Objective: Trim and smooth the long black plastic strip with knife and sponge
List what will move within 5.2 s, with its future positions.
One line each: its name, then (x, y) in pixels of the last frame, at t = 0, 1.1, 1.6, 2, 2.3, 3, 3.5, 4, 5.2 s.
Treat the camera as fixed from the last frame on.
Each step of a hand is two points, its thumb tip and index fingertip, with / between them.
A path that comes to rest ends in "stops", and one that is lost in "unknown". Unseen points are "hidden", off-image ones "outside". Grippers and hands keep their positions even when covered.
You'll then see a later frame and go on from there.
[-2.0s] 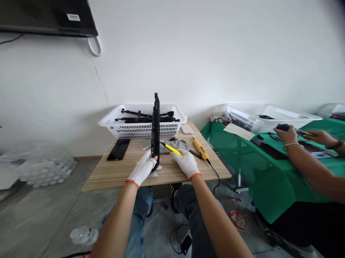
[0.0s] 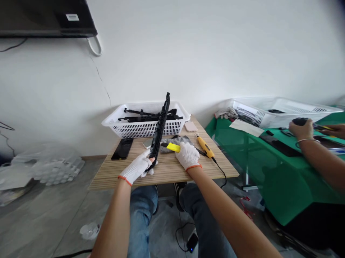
long black plastic strip: (161, 130) (160, 130) (160, 131) (160, 131) (161, 131) (161, 128) (154, 124) (157, 119) (156, 124)
yellow utility knife: (174, 148) (182, 141) (176, 146) (176, 145) (174, 146) (182, 144) (179, 153) (189, 158) (176, 150)
left hand: (155, 158)/(154, 148) (154, 158)/(153, 148) (154, 158)/(153, 149) (154, 158)/(154, 149) (154, 159)/(154, 149) (156, 161)/(155, 151) (161, 158)/(154, 143) (165, 155)/(163, 148) (160, 159)/(155, 144)
right hand: (177, 149)/(181, 149) (177, 144)/(177, 143) (174, 148)/(176, 152) (174, 147)/(177, 153) (174, 148)/(174, 153) (181, 146)/(178, 149) (183, 157)/(179, 149) (191, 159)/(185, 151) (173, 153)/(173, 152)

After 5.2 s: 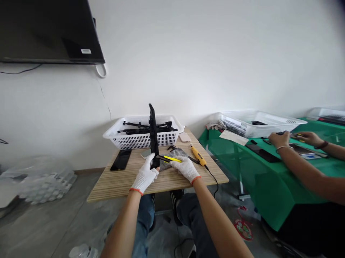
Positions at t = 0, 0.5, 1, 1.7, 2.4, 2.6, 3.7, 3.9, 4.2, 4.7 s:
yellow utility knife: (172, 159) (172, 159) (185, 151) (174, 162) (174, 163) (173, 162) (181, 154) stops
left hand: (158, 168)/(153, 154) (158, 167)/(153, 154) (157, 165)/(154, 157) (158, 165)/(153, 160) (158, 168)/(151, 159) (158, 169)/(149, 155) (151, 160)/(146, 154) (151, 160)/(147, 154) stops
right hand: (170, 162)/(170, 161) (170, 162)/(171, 160) (182, 154)/(181, 153) (173, 164)/(173, 164) (173, 166)/(173, 166) (173, 165)/(172, 165) (179, 157)/(179, 158) stops

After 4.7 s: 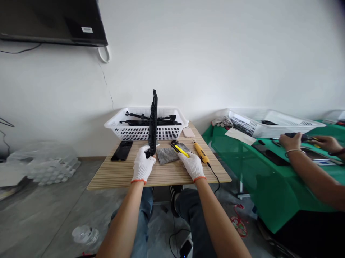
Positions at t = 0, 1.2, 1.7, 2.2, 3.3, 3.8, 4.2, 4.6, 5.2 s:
long black plastic strip: (153, 124) (157, 126) (157, 124) (158, 123) (162, 123) (160, 122) (160, 126) stops
yellow utility knife: (182, 150) (178, 155) (177, 155) (175, 157) (176, 156) (196, 147) (180, 154) (179, 156) (177, 160)
left hand: (153, 156)/(149, 148) (159, 152)/(159, 150) (161, 157)/(160, 151) (160, 159)/(158, 153) (158, 159)/(158, 152) (160, 159)/(158, 153) (165, 158)/(163, 151) (164, 158)/(162, 149) (163, 159)/(162, 147)
right hand: (179, 153)/(180, 155) (175, 158)/(176, 161) (174, 159)/(175, 161) (173, 160)/(174, 161) (173, 160)/(174, 159) (197, 145)/(194, 149) (178, 160)/(178, 158) (178, 162)/(176, 158) (177, 165)/(174, 160)

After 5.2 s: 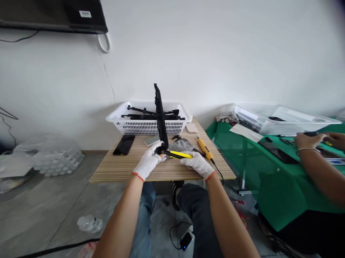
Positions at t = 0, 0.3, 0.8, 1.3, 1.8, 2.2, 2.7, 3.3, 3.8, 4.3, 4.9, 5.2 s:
left hand: (166, 154)/(164, 142) (165, 156)/(164, 144) (162, 155)/(161, 144) (163, 158)/(163, 148) (162, 158)/(162, 148) (161, 157)/(161, 148) (160, 159)/(161, 149) (163, 158)/(162, 150) stops
right hand: (180, 160)/(177, 156) (179, 161)/(176, 155) (179, 161)/(181, 162) (180, 161)/(185, 164) (179, 162)/(183, 164) (179, 162)/(183, 164) (179, 163)/(182, 165) (181, 159)/(181, 159) (179, 161)/(179, 160) (179, 162)/(178, 161) (179, 163)/(176, 156) (180, 162)/(177, 155)

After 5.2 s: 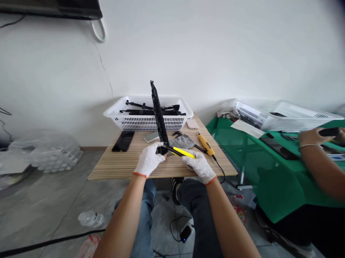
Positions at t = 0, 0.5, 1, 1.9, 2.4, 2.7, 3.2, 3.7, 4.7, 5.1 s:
long black plastic strip: (158, 117) (156, 116) (156, 114) (153, 115) (152, 113) (152, 114) (153, 114) (152, 114) (158, 117) (160, 118)
right hand: (181, 158)/(177, 151) (180, 159)/(177, 153) (179, 158)/(177, 154) (179, 157)/(178, 154) (179, 156)/(179, 158) (179, 156)/(178, 155) (180, 155)/(179, 154) (180, 156)/(181, 157) (182, 156)/(183, 158) (183, 160)/(177, 150)

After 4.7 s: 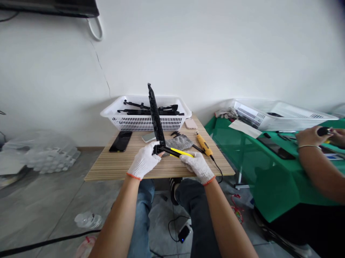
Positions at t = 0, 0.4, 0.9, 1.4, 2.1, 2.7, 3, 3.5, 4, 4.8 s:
long black plastic strip: (156, 118) (158, 118) (160, 118) (166, 119) (167, 122) (166, 122) (166, 123) (166, 123) (166, 123) (163, 123)
yellow utility knife: (181, 153) (181, 154) (174, 159) (171, 160) (170, 157) (172, 149) stops
left hand: (161, 153)/(160, 143) (158, 155)/(160, 146) (154, 155)/(157, 147) (155, 154)/(157, 150) (154, 158)/(156, 150) (161, 155)/(158, 151) (163, 155)/(158, 151) (167, 157)/(159, 152) (168, 156)/(160, 151) (166, 153)/(159, 151)
right hand: (179, 157)/(180, 158) (181, 160)/(174, 150) (176, 163)/(171, 157) (175, 162)/(171, 156) (175, 154)/(171, 151) (174, 142)/(173, 142) (172, 139)/(171, 140) (173, 140)/(172, 140) (173, 139)/(174, 140) (177, 139)/(176, 141)

